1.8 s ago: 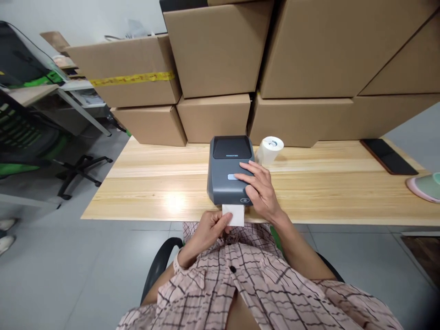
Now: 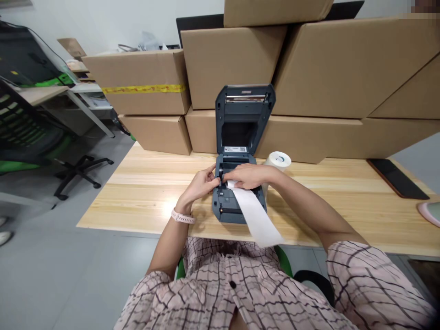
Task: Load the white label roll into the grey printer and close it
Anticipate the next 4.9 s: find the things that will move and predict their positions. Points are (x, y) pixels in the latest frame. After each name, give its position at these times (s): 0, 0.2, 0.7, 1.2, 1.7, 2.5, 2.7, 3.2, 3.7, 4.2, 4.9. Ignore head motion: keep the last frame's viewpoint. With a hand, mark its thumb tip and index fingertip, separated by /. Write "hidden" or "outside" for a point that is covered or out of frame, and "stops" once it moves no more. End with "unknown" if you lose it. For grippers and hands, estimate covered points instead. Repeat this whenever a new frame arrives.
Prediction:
grey label printer with hinged lid: (239, 158) (239, 158) (239, 158) (239, 158) (239, 158) (239, 158) (239, 158) (239, 158) (239, 158) (238, 156) (239, 184)
small narrow white paper roll: (234, 185) (246, 184) (295, 181) stops
large white label roll: (278, 163) (278, 163) (278, 163) (277, 166) (256, 161) (236, 175) stops
left hand: (221, 181)/(222, 166) (221, 180)/(222, 165) (222, 180)/(220, 164) (222, 180)/(222, 164) (221, 180)/(221, 164) (221, 180)/(223, 165) (221, 180)/(222, 164) (221, 179)/(221, 164) (221, 179)/(220, 164) (222, 179)/(219, 164) (210, 193)/(203, 176)
right hand: (236, 183)/(224, 185) (252, 191)/(236, 183) (293, 186)/(290, 177) (278, 172)/(272, 155) (259, 174)/(246, 155) (239, 214)/(226, 196) (242, 239)/(226, 205) (243, 250)/(224, 205) (240, 244)/(224, 206) (275, 97)/(272, 76) (256, 206)/(239, 190)

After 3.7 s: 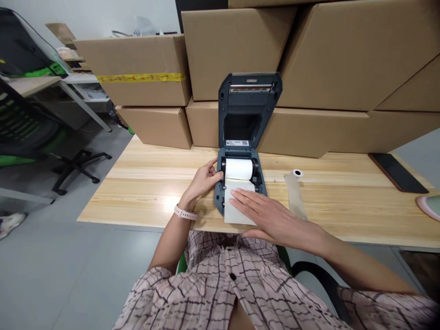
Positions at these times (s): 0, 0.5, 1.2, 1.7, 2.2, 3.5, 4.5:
grey label printer with hinged lid: (241, 148) (240, 150) (240, 176) (241, 149) stops
left hand: (223, 173)/(222, 157) (224, 173)/(220, 158) (213, 187)/(205, 170) (230, 194)/(210, 172) (223, 203)/(213, 192) (225, 210)/(216, 181) (222, 176)/(222, 158)
right hand: (242, 237)/(226, 200) (284, 85)/(280, 63) (260, 200)/(243, 183) (255, 207)/(243, 188) (256, 206)/(243, 187) (265, 226)/(271, 181) (241, 147)/(241, 112)

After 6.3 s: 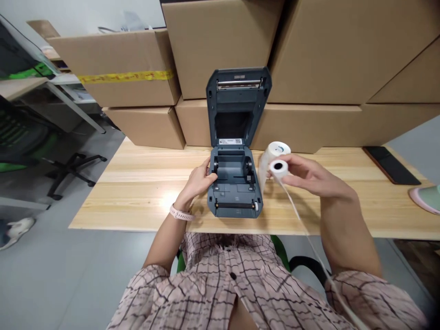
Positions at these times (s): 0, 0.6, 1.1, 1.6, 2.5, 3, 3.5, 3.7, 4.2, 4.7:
grey label printer with hinged lid: (234, 148) (234, 148) (234, 148) (234, 148) (234, 148) (234, 148) (234, 167) (234, 176) stops
small narrow white paper roll: (278, 169) (228, 178) (231, 178) (231, 177) (232, 178) (231, 179) (231, 179) (231, 179) (231, 179) (235, 231)
left hand: (213, 177)/(218, 159) (214, 176)/(217, 159) (218, 175)/(217, 159) (220, 174)/(216, 158) (223, 173)/(216, 157) (213, 160)/(218, 159) (195, 152)/(200, 149) (205, 170)/(199, 150) (223, 190)/(209, 166) (242, 237)/(234, 242)
right hand: (275, 178)/(265, 167) (229, 182)/(223, 180) (245, 253)/(226, 204) (251, 232)/(224, 210) (239, 255)/(219, 211) (262, 192)/(255, 149) unknown

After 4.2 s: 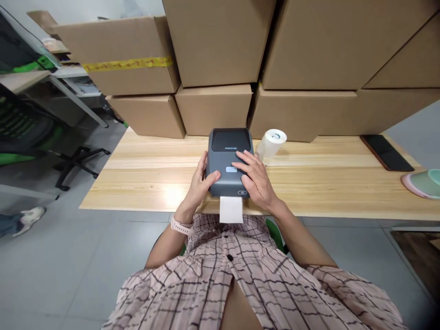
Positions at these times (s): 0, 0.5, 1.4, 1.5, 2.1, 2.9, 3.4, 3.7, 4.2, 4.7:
grey label printer with hinged lid: (230, 162) (230, 162) (229, 135) (230, 132) stops
small narrow white paper roll: (231, 210) (230, 209) (230, 164) (230, 164) (225, 164) (287, 160) stops
large white label roll: (272, 143) (272, 143) (272, 143) (272, 143) (272, 143) (272, 143) (283, 132) (234, 149) (229, 156) (230, 155)
left hand: (219, 172)/(208, 152) (236, 213)/(230, 220) (212, 163)/(204, 153) (219, 161)/(207, 148) (212, 162)/(211, 140) stops
right hand: (243, 177)/(231, 166) (234, 180)/(228, 172) (256, 69)/(265, 41) (252, 82)/(258, 51) (227, 164)/(217, 164) (288, 154)/(289, 137) (281, 130)/(269, 122) (230, 158)/(226, 144) (219, 167)/(220, 152) (223, 217)/(216, 185)

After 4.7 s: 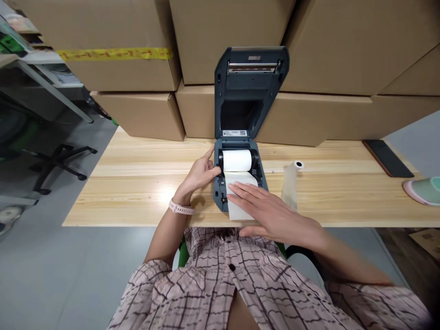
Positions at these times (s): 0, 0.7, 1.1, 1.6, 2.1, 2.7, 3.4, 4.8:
grey label printer with hinged lid: (240, 138) (240, 138) (240, 138) (240, 138) (245, 144) (244, 178) (244, 178) (247, 168)
large white label roll: (237, 160) (237, 160) (237, 160) (237, 160) (237, 160) (237, 160) (242, 213) (249, 213)
left hand: (218, 170)/(215, 145) (220, 171)/(215, 145) (221, 171)/(215, 145) (224, 159)/(215, 146) (188, 149)/(192, 143) (231, 187)/(211, 160) (237, 218)/(233, 228) (217, 202)/(212, 171)
right hand: (238, 237)/(226, 198) (234, 231)/(223, 199) (234, 228)/(222, 200) (257, 233)/(239, 191) (325, 44)/(262, 73) (261, 196)/(245, 182) (259, 199)/(244, 185) (292, 210)/(279, 166)

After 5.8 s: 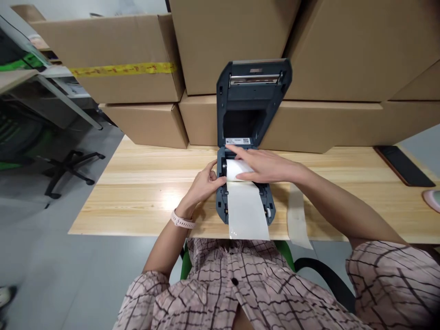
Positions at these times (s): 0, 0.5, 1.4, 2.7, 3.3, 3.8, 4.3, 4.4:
small narrow white paper roll: (296, 192) (296, 192) (304, 175) (241, 181) stops
large white label roll: (240, 170) (285, 154) stops
left hand: (227, 178)/(221, 161) (221, 179)/(225, 161) (222, 179)/(222, 160) (224, 178)/(222, 160) (230, 177)/(222, 160) (232, 177)/(223, 160) (224, 176)/(214, 163) (209, 174)/(202, 161)
right hand: (237, 176)/(225, 146) (286, 178)/(262, 122) (298, 180)/(291, 166) (244, 228)/(233, 210) (259, 221)/(245, 220) (258, 240)/(246, 225) (339, 24)/(274, 58) (335, 40)/(272, 71)

